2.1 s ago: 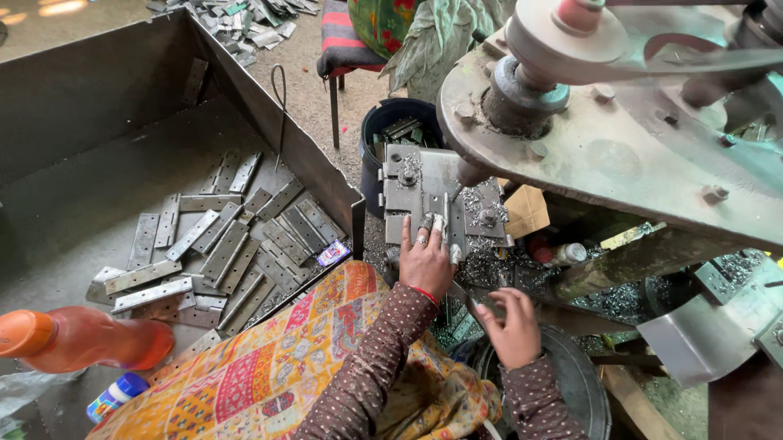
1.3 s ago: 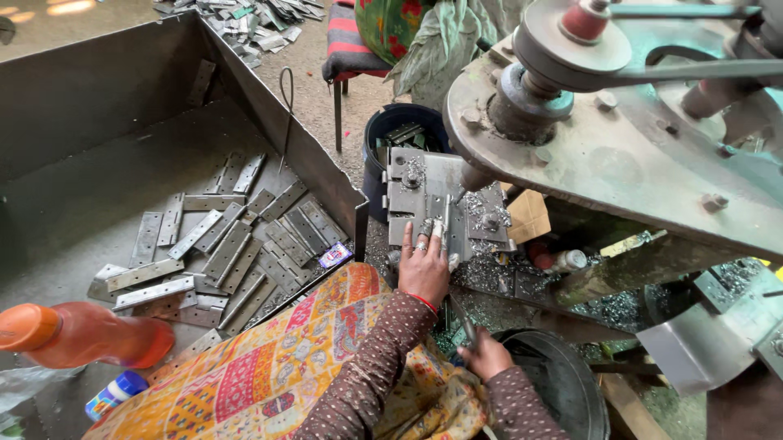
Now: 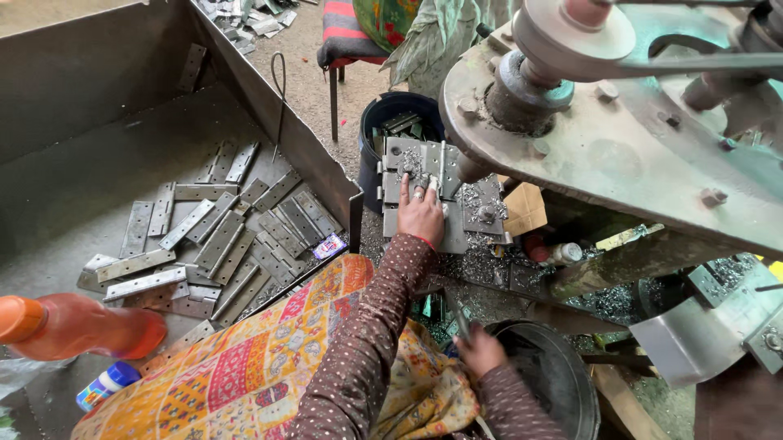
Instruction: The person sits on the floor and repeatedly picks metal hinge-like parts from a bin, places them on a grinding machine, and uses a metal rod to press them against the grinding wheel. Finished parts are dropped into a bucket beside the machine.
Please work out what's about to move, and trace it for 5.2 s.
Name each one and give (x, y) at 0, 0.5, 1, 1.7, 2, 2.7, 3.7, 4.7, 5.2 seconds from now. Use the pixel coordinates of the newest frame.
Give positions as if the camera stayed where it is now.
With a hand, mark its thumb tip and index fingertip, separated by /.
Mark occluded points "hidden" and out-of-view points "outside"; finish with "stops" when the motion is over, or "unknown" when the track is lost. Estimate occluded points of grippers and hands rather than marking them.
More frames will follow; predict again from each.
metal drill feed lever: (461, 321) (479, 311) (479, 311) (479, 311) (479, 311) (479, 311) (479, 311) (459, 313) (460, 313)
steel hinge: (221, 246) (221, 246) (225, 239) (201, 257) (173, 241) (211, 281) (426, 221) (438, 213) (439, 195)
left hand: (438, 207)/(432, 208) (302, 238)/(288, 221) (231, 258)/(220, 247) (195, 260)/(188, 244) (193, 249)/(181, 238) (236, 275)/(235, 265) (430, 249)/(415, 230) (442, 244)/(434, 232) (432, 236)/(431, 230)
right hand: (459, 335)/(473, 331) (496, 305)/(511, 289) (503, 308)/(530, 288) (500, 304)/(521, 288) (499, 304)/(519, 289) (494, 300)/(512, 287) (484, 303)/(502, 285) (454, 334)/(474, 316) (454, 340)/(473, 328)

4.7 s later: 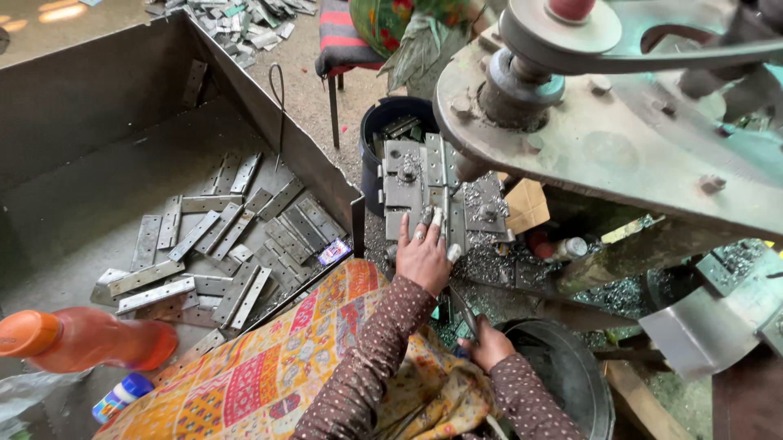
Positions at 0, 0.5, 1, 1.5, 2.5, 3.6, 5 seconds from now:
metal drill feed lever: (466, 315) (467, 315) (466, 324) (466, 326) (485, 314) (485, 314) (470, 320)
steel hinge: (443, 215) (443, 198) (444, 189) (445, 177) hidden hidden hidden
steel hinge: hidden hidden hidden hidden (445, 228) (447, 219) (444, 188)
left hand: (448, 246)/(439, 234) (437, 239)/(436, 233) (442, 225)/(440, 218) (442, 207)/(440, 208) (432, 235)/(428, 228) (450, 259)/(440, 243) (444, 222)/(439, 219)
right hand: (462, 337)/(481, 318) (462, 342)/(481, 330) (461, 343)/(477, 331) (462, 342)/(478, 333) (504, 294)/(518, 282) (498, 296)/(508, 285) (465, 338)/(482, 328)

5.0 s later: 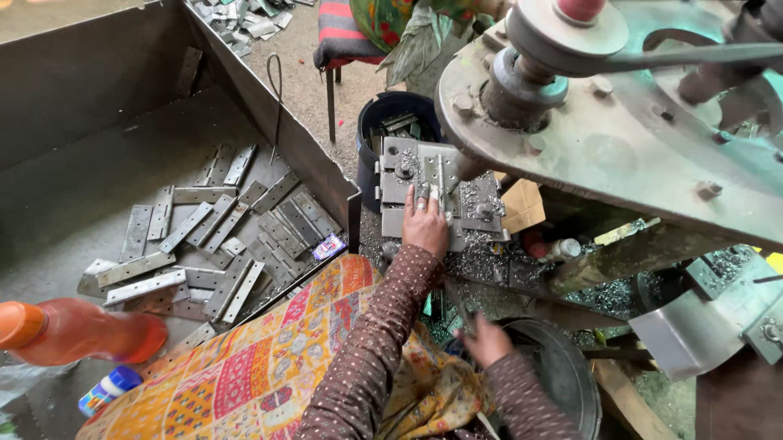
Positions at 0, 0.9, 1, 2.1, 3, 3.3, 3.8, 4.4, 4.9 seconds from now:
metal drill feed lever: (464, 313) (475, 309) (477, 303) (470, 299) (462, 312) (472, 302) (482, 312) stops
steel hinge: (235, 290) (235, 290) (235, 290) (435, 218) (421, 181) (429, 182) (429, 193) (437, 199) (447, 206)
left hand: (439, 215)/(434, 212) (387, 232)/(386, 215) (304, 245)/(290, 238) (425, 237)/(419, 213) (431, 241)/(423, 235) (427, 209)/(425, 198) (455, 282)/(466, 263) (439, 230)/(437, 215) (448, 244)/(438, 233)
right hand: (459, 331)/(476, 321) (469, 324)/(484, 312) (483, 308)/(497, 292) (473, 300)/(486, 285) (454, 332)/(471, 325) (463, 325)/(486, 312) (496, 304)/(493, 282) (498, 297)/(491, 284) (501, 295)/(493, 288)

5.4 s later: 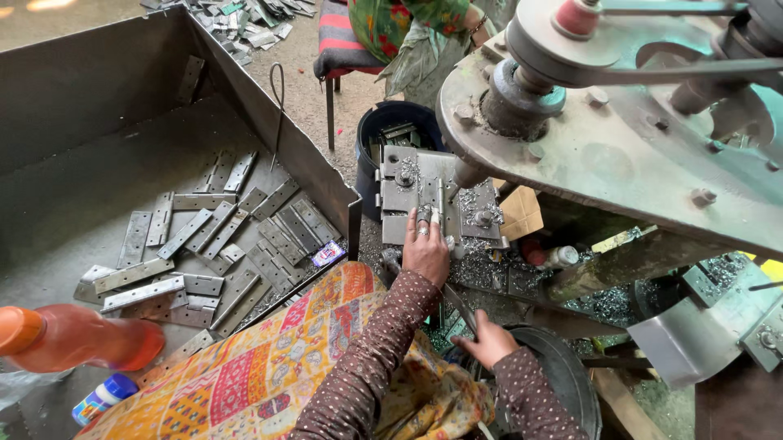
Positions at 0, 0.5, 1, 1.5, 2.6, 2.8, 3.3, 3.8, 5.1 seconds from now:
steel hinge: (439, 208) (439, 202) (444, 185) (445, 176) hidden hidden hidden hidden hidden
steel hinge: hidden hidden hidden hidden (420, 208) (437, 224) (445, 213) (443, 196) (439, 173)
left hand: (437, 234)/(432, 229) (436, 229)/(431, 223) (440, 219)/(435, 220) (441, 210)/(436, 216) (425, 229)/(405, 207) (449, 256)/(430, 230) (443, 251)/(436, 236) (437, 235)/(434, 229) (440, 216)/(435, 219)
right hand: (457, 338)/(480, 326) (457, 335)/(477, 321) (458, 331)/(479, 322) (463, 331)/(481, 321) (492, 300)/(500, 288) (491, 301)/(498, 289) (450, 340)/(470, 319) (449, 340)/(468, 319) (461, 332)/(482, 315)

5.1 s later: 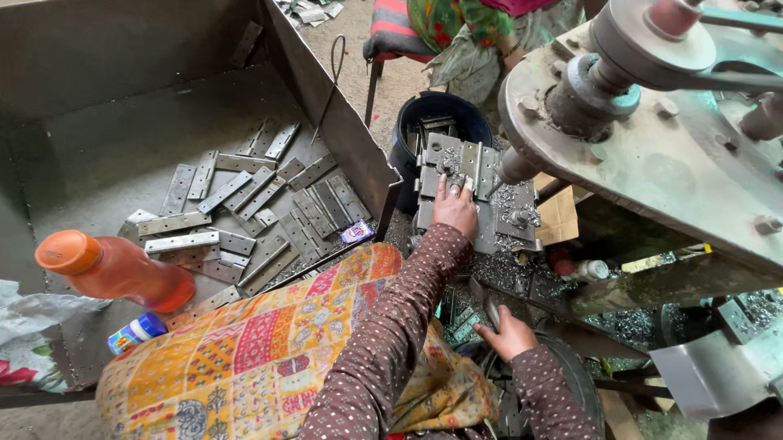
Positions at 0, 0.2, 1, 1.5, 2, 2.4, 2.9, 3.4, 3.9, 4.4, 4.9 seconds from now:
metal drill feed lever: (491, 309) (478, 329) (507, 307) (507, 307) (494, 308) (493, 304) (476, 317) (479, 316) (477, 323) (477, 327) (502, 307)
steel hinge: (477, 170) (482, 173) (488, 173) (488, 173) (488, 173) (483, 166) (482, 151) hidden hidden hidden hidden
shiny steel hinge: (182, 242) (182, 242) (186, 232) (265, 211) (462, 197) (483, 216) (481, 205) (485, 196) (488, 184) (488, 169) hidden
left hand: (471, 214)/(465, 216) (478, 212)/(472, 210) (222, 236)/(219, 220) (270, 222)/(264, 192) (474, 230)/(458, 203) (487, 246)/(469, 226) (480, 243)/(466, 227) (471, 229)/(462, 228) (475, 223)/(469, 221) (471, 204)/(466, 206) (478, 261)/(475, 248)
right hand: (475, 331)/(497, 318) (469, 335)/(494, 320) (521, 309)/(532, 299) (515, 310)/(525, 296) (501, 307)/(512, 296) (498, 304)/(509, 293) (466, 338)/(488, 324) (469, 336)/(489, 329) (468, 339)/(487, 335) (469, 339)/(485, 336) (508, 298)/(527, 285)

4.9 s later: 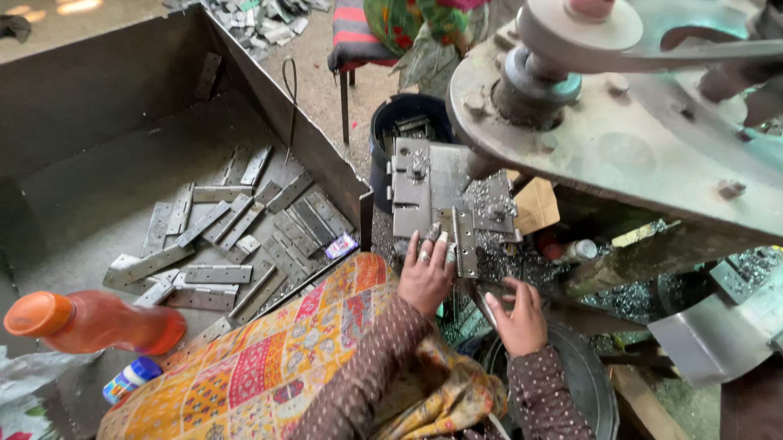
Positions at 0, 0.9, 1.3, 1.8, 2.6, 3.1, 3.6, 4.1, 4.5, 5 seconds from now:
metal drill feed lever: (483, 306) (476, 309) (476, 311) (467, 318) (467, 318) (469, 323) (481, 313) stops
steel hinge: (456, 242) (421, 207) (451, 213) (449, 216) (451, 180) stops
steel hinge: (218, 275) (218, 275) (218, 275) (218, 275) (218, 275) (218, 275) (218, 275) (220, 264) (212, 260) (398, 192)
left hand: (450, 265)/(447, 252) (424, 226)/(403, 204) (454, 249)/(444, 240) (448, 246)/(443, 235) (451, 217)/(446, 217) (445, 209)/(439, 209) (336, 242)/(332, 235) (227, 260)/(235, 252) (224, 263)/(229, 257) (395, 210)/(399, 197)
right hand: (487, 297)/(506, 281) (483, 304)/(497, 288) (482, 307)/(495, 292) (456, 336)/(479, 312) (462, 333)/(482, 322) (466, 333)/(482, 325) (512, 307)/(517, 294) (520, 305)/(526, 298) (507, 304)/(512, 296) (492, 307)/(498, 297)

